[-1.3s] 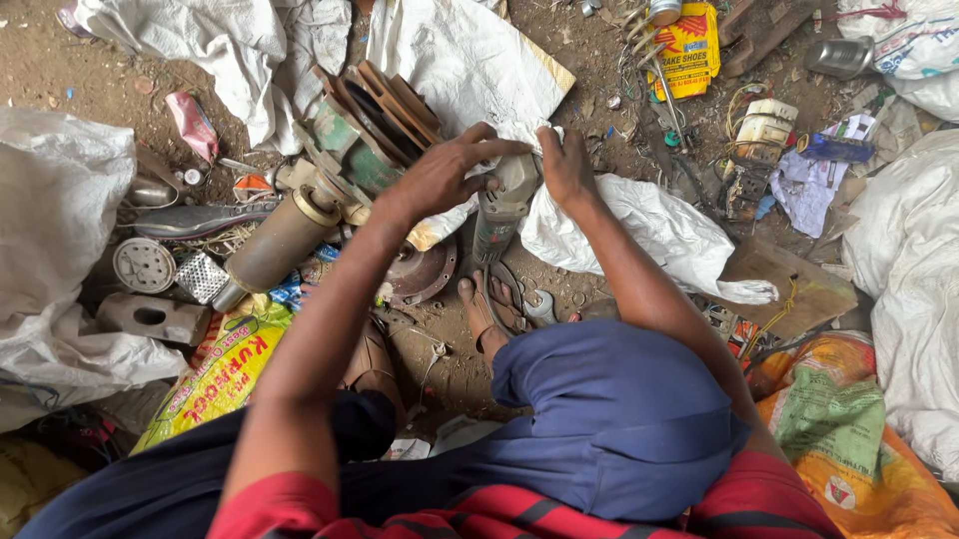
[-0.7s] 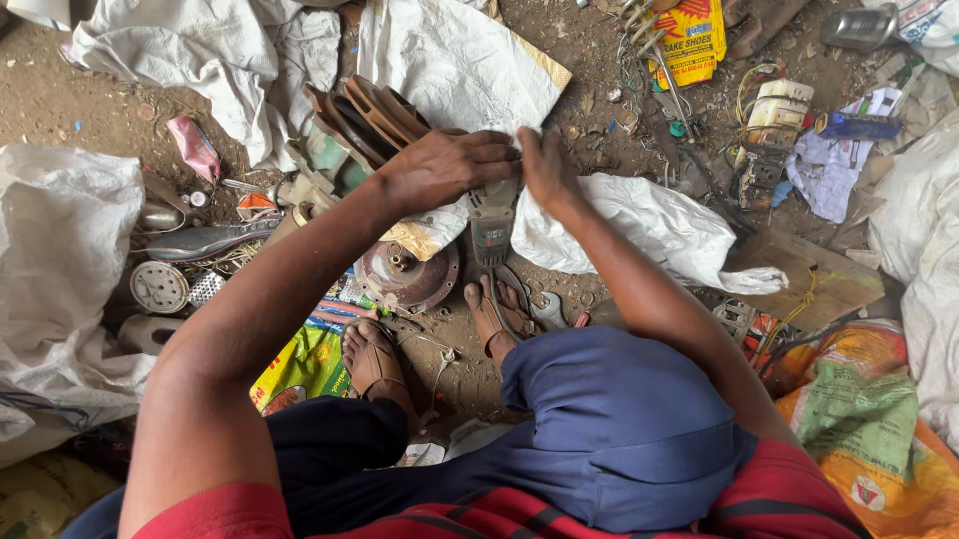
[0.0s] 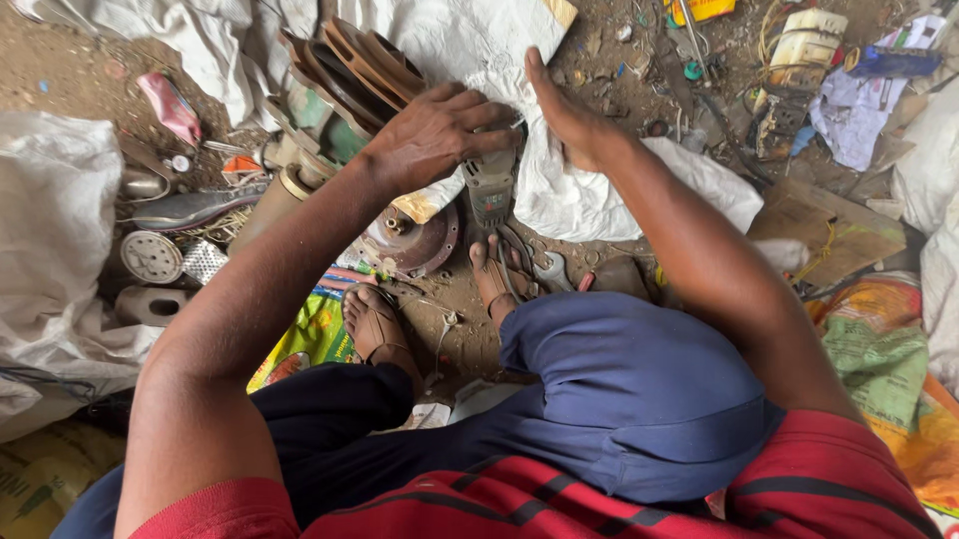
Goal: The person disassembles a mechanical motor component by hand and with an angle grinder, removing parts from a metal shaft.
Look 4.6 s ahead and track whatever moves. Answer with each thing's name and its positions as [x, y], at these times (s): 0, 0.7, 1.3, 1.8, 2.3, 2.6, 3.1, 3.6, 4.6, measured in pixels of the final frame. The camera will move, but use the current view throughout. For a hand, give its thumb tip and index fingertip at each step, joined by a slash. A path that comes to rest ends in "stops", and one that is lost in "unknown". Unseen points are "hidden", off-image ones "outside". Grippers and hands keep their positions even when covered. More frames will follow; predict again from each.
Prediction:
crumpled white woven sack: [614, 201] [653, 179] [659, 162] [662, 150] [720, 118] [758, 78] stops
grey-green angle grinder: [489, 177] [499, 186] [501, 188] [503, 190] [486, 183] [487, 183] [484, 184] [482, 180] [467, 167]
right hand: [536, 59]/[528, 56] [525, 117]/[536, 107] unknown

